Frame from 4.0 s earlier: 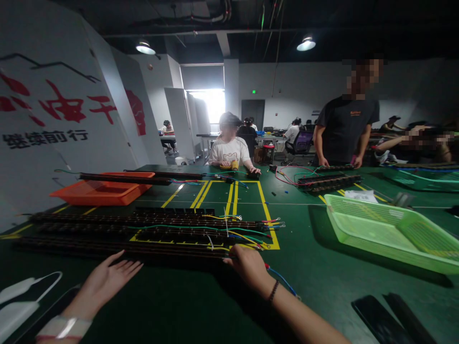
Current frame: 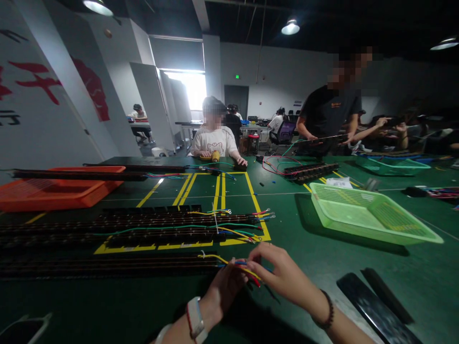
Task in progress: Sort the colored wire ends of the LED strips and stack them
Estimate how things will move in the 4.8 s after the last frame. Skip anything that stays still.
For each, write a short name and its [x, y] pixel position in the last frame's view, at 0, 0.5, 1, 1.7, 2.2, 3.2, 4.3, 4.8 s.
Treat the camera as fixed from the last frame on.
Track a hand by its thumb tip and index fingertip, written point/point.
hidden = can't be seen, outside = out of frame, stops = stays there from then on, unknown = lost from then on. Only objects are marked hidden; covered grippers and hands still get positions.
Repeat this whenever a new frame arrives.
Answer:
black LED strip with colored wire ends: [120, 264] [121, 264] [126, 265] [130, 264] [134, 265] [153, 263] [127, 266] [130, 265]
right hand: [251, 266]/[250, 268] [245, 274]/[245, 269] [244, 276]/[244, 269] [247, 273]/[247, 274] [251, 261]/[248, 261] [248, 265]/[249, 265] [256, 271]/[260, 276] [256, 270]/[263, 266]

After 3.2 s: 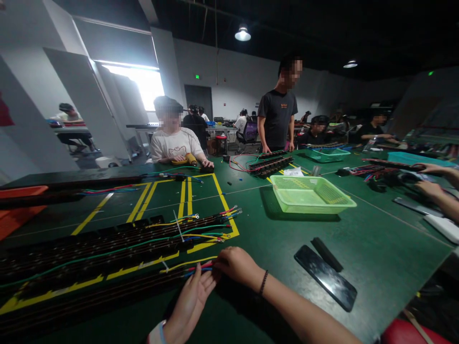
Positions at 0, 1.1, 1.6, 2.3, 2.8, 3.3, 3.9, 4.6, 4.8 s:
black LED strip with colored wire ends: [97, 298] [51, 314] [57, 312] [63, 310] [76, 305] [71, 305] [65, 307] stops
left hand: [206, 266]/[211, 263] [201, 262]/[215, 263] [213, 269]/[224, 281] [215, 270]/[224, 281] [212, 269]/[223, 280] [208, 266]/[211, 267] [206, 267]/[208, 265] [211, 269]/[211, 269] [212, 268]/[211, 269]
right hand: [217, 265]/[219, 266] [226, 269]/[230, 272] [227, 268]/[234, 262] [211, 267]/[208, 261] [212, 270]/[213, 272] [208, 272]/[211, 273] [207, 284]/[202, 270] [213, 278]/[209, 273] [217, 278]/[211, 274]

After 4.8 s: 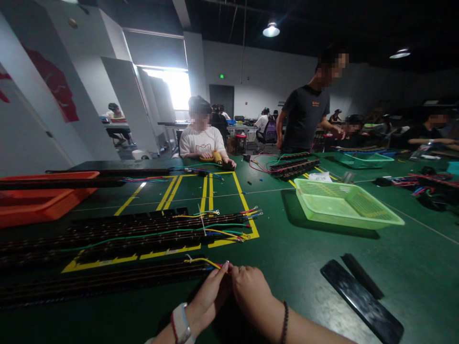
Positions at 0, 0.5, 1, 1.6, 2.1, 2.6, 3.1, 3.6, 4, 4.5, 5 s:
left hand: [232, 266]/[231, 267] [231, 263]/[231, 265] [231, 264]/[232, 266] [228, 261]/[232, 267] [229, 264]/[234, 268] [231, 266]/[232, 267] [231, 263]/[234, 265] [229, 263]/[232, 268] [227, 262]/[233, 271] [235, 267]/[238, 271] [235, 270]/[237, 277]
right hand: [237, 277]/[230, 271] [242, 274]/[236, 273] [240, 277]/[239, 272] [243, 262]/[241, 267] [238, 247]/[238, 249] [233, 267]/[239, 266] [240, 267]/[242, 270] [238, 258]/[244, 260] [242, 285]/[241, 283] [250, 272]/[250, 270] [244, 270]/[246, 257]

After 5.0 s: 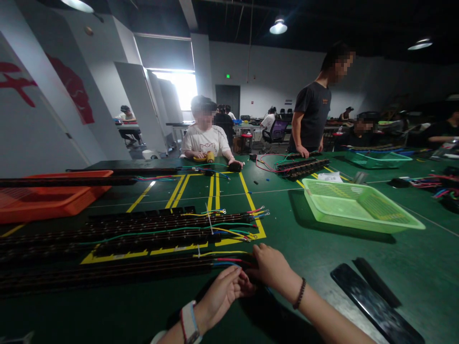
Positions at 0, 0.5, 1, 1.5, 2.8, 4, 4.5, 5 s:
left hand: [242, 269]/[244, 276] [240, 268]/[245, 278] [238, 266]/[245, 281] [234, 261]/[240, 264] [236, 265]/[235, 265] [237, 264]/[239, 265] [236, 263]/[239, 267] [235, 262]/[239, 272]
right hand: [251, 270]/[252, 256] [238, 265]/[236, 261] [238, 268]/[238, 271] [238, 268]/[237, 267] [237, 276]/[234, 271] [241, 259]/[248, 261] [249, 273]/[245, 273] [243, 260]/[249, 263]

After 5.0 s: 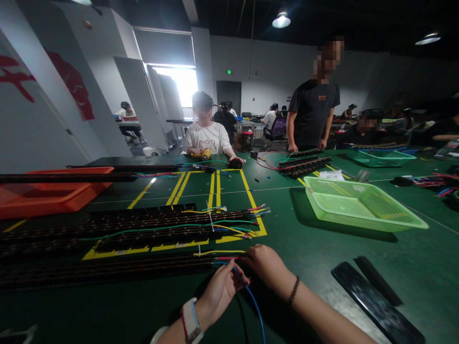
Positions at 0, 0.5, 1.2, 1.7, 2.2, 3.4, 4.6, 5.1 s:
left hand: [236, 259]/[240, 269] [234, 258]/[242, 267] [244, 266]/[251, 279] [243, 265]/[250, 279] [242, 265]/[250, 278] [238, 263]/[248, 265] [230, 256]/[235, 257] [238, 261]/[238, 260]
right hand: [244, 257]/[250, 261] [254, 278]/[251, 277] [256, 267]/[261, 265] [241, 261]/[242, 245] [239, 264]/[237, 267] [239, 261]/[236, 264] [237, 273]/[235, 269] [242, 269]/[238, 266]

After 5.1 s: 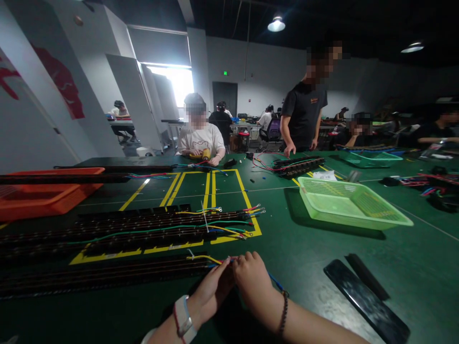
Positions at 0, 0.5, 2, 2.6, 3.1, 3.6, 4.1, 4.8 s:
black LED strip with colored wire ends: [114, 272] [117, 274] [103, 273] [101, 269] [102, 271] [104, 269] [108, 270] [102, 270]
left hand: [232, 262]/[233, 261] [229, 259]/[233, 263] [230, 259]/[234, 260] [228, 258]/[235, 267] [227, 258]/[237, 262] [234, 263]/[240, 273] stops
right hand: [236, 270]/[233, 267] [242, 258]/[241, 260] [239, 255]/[248, 260] [238, 251]/[246, 253] unknown

